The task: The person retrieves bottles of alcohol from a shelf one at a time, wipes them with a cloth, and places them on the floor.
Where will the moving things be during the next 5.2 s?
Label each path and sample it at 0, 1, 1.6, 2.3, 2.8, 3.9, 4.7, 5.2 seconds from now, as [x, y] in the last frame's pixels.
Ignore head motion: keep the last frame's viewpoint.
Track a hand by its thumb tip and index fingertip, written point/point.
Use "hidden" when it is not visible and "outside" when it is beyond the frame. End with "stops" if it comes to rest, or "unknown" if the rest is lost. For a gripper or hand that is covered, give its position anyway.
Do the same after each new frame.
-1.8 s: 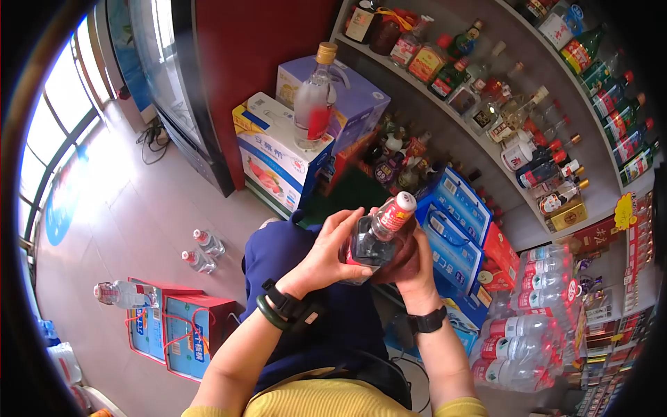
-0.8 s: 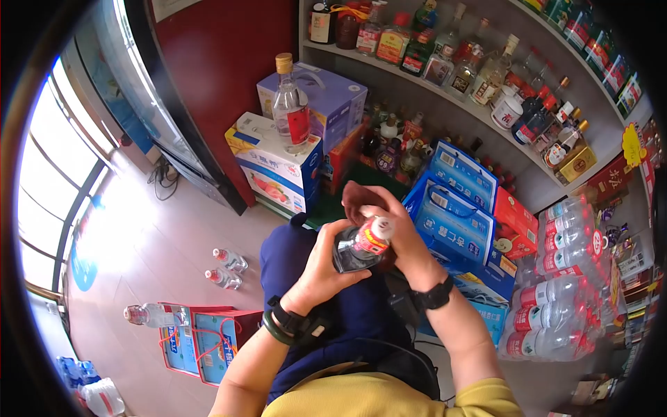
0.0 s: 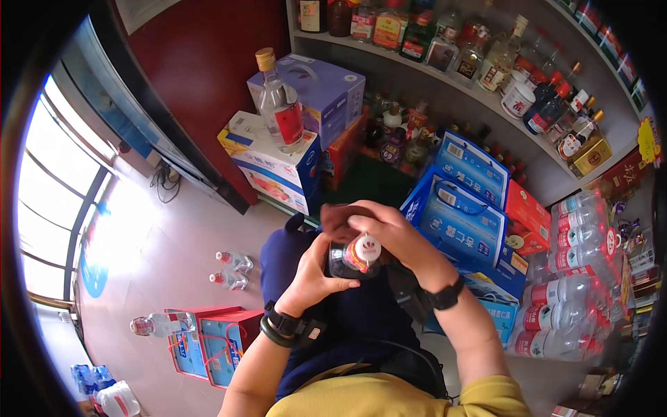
clear liquor bottle with red neck label: [352, 259] [336, 229] [349, 234] [375, 246] [373, 250] [367, 250] [342, 258] [330, 247]
brown cloth: [344, 220] [404, 258] [417, 247] [349, 240] [356, 233] [356, 233] [329, 241] [358, 251]
left hand: [361, 285]/[343, 235] [353, 246]/[328, 227] [364, 260]/[333, 226] [376, 268]/[344, 234] [375, 273]/[345, 238] [374, 269]/[342, 233] [355, 285]/[321, 249] [345, 272]/[314, 240]
right hand: [351, 224]/[334, 217] [446, 233]/[413, 207] [437, 231]/[435, 230] [359, 247]/[348, 215] [364, 211]/[355, 217] [365, 208]/[351, 206] [312, 211]/[303, 216] [353, 236]/[337, 219]

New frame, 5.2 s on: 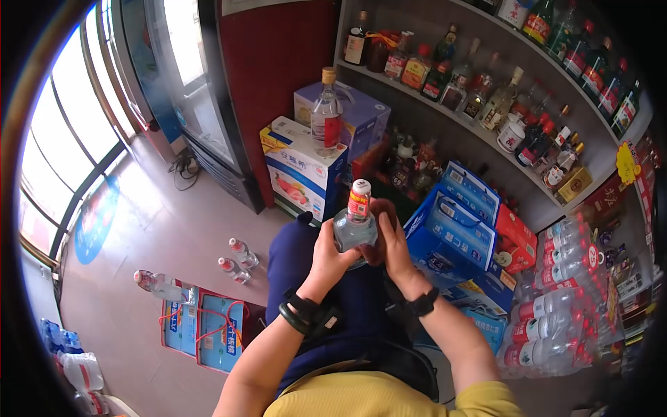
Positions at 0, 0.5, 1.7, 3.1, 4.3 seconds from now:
clear liquor bottle with red neck label: [355, 226] [352, 217] [373, 236] [352, 230] [372, 230]
brown cloth: [380, 227] [376, 202] [356, 217] [367, 212] [384, 194]
left hand: [365, 248]/[342, 220] [367, 235]/[347, 212] [376, 265]/[344, 225] [366, 261]/[335, 202] [375, 251]/[369, 201]
right hand: [379, 212]/[366, 202] [378, 197]/[368, 181] [396, 224]/[380, 213] [372, 215]/[356, 211] [390, 200]/[371, 188]

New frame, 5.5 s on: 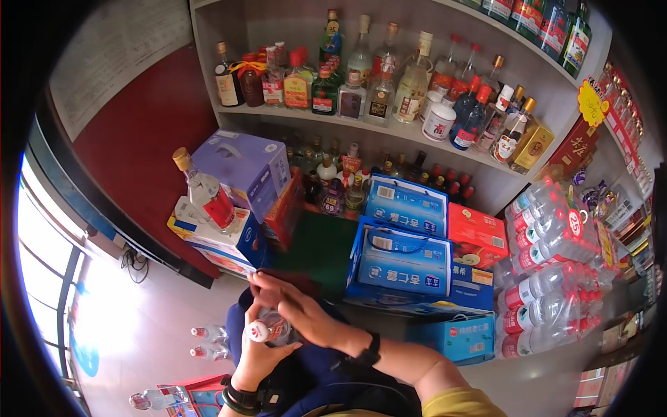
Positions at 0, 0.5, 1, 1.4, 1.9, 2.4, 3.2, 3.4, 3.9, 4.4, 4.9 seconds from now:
clear liquor bottle with red neck label: [271, 328] [266, 331] [273, 323] [234, 318] [244, 336] [259, 344] [158, 326] [171, 330] [199, 315] [207, 320] [211, 316]
brown cloth: [277, 289] [278, 299] [296, 305] [291, 315] [298, 314] [303, 298] [410, 227] [395, 246] stops
left hand: [298, 343]/[261, 298] [293, 346]/[244, 314] [288, 337]/[250, 305] [262, 338]/[219, 302] [272, 369]/[210, 316] [294, 369]/[225, 322] [170, 336]/[135, 322] [181, 335]/[151, 327] [209, 321]/[179, 318] [222, 339]/[198, 329] [210, 341]/[193, 327]
right hand: [279, 307]/[260, 280] [285, 316]/[265, 297] [295, 314]/[279, 298] [287, 352]/[273, 312] [295, 292]/[273, 299] [297, 301]/[283, 296] [429, 211]/[428, 193] [366, 249]/[360, 219] [172, 327]/[171, 310] [199, 318]/[194, 310] [203, 314]/[202, 314]

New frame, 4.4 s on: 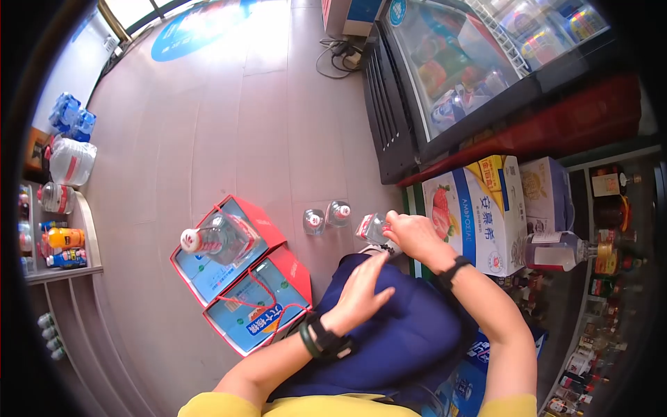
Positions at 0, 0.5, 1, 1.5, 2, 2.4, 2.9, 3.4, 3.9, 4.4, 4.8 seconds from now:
clear liquor bottle with red neck label: [375, 229] [366, 213] [368, 220] stops
clear liquor bottle with black label: hidden hidden hidden hidden hidden hidden [541, 218] [568, 253] [544, 353] [478, 375] [481, 365]
left hand: [391, 290]/[383, 249] [397, 295]/[399, 259] [452, 317]/[473, 284] [557, 343]/[571, 329] [540, 291]/[555, 271] [545, 286]/[554, 278] [551, 287]/[562, 275] [542, 297]/[551, 289] [510, 363]/[538, 343] [456, 390]/[481, 362] [458, 382]/[481, 352]
right hand: [387, 231]/[395, 221] [373, 213]/[372, 210] [448, 272]/[442, 254] [558, 303]/[555, 292] [549, 233]/[546, 227] [534, 223]/[530, 217] [536, 224]/[531, 220] [575, 274]/[573, 269] [560, 370]/[559, 361] outside/[541, 394] [505, 388]/[516, 380]

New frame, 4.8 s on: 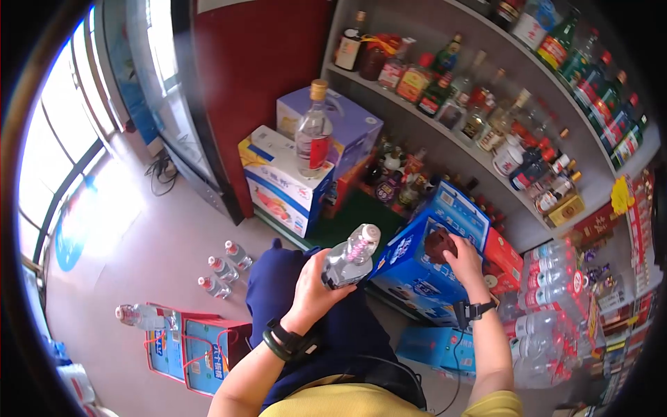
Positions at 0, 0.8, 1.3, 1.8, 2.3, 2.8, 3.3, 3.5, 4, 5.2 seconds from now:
brown cloth: [439, 245] [364, 241] [359, 243] [377, 225] [354, 252] [346, 232] [305, 271] [350, 285] [329, 268] [335, 249]
clear liquor bottle with black label: [349, 259] [345, 267] [343, 271] [338, 251] [333, 245] [366, 251] [344, 239] [344, 241] [356, 241] [368, 239]
left hand: [352, 287]/[331, 250] [352, 288]/[331, 251] [349, 290]/[329, 255] [346, 282]/[320, 247] [349, 270]/[321, 246] [353, 273]/[347, 256] [351, 273]/[339, 252] [352, 271]/[335, 249] [356, 274]/[341, 248] [353, 274]/[340, 252]
right hand: [448, 250]/[452, 234] [362, 254]/[356, 228] [357, 230]/[350, 221] [388, 207]/[368, 197] [354, 257]/[357, 232] [315, 257]/[308, 236] [338, 294]/[328, 282] [394, 274]/[383, 265] [343, 288]/[327, 266] [334, 271]/[321, 241]

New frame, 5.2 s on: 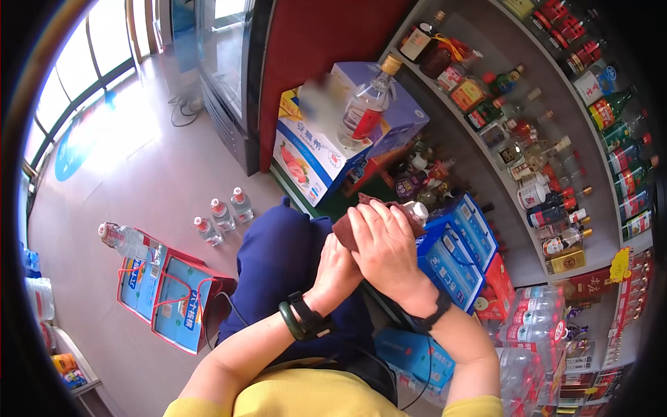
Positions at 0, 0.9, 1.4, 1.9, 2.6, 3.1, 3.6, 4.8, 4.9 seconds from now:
brown cloth: [361, 223] [361, 241] [394, 200] [387, 217] [411, 249] [390, 261] [397, 232] [380, 230] [377, 239]
clear liquor bottle with black label: [396, 223] [385, 225] [351, 230] [354, 231] [351, 236] [366, 249] [378, 264] [378, 261] [380, 266]
left hand: [370, 254]/[364, 227] [368, 254]/[358, 224] [356, 258]/[343, 219] [359, 265]/[344, 220] [354, 264]/[345, 226] [358, 275]/[355, 225] [360, 283]/[364, 238] [364, 285]/[365, 239] [360, 288]/[371, 248]
right hand: [354, 245]/[354, 209] [371, 260]/[365, 239] [416, 219]/[418, 185] [392, 229]/[388, 203] [419, 246]/[417, 240] [391, 237]/[383, 224] [413, 219]/[385, 225] [398, 231]/[372, 231] [398, 233]/[370, 239]

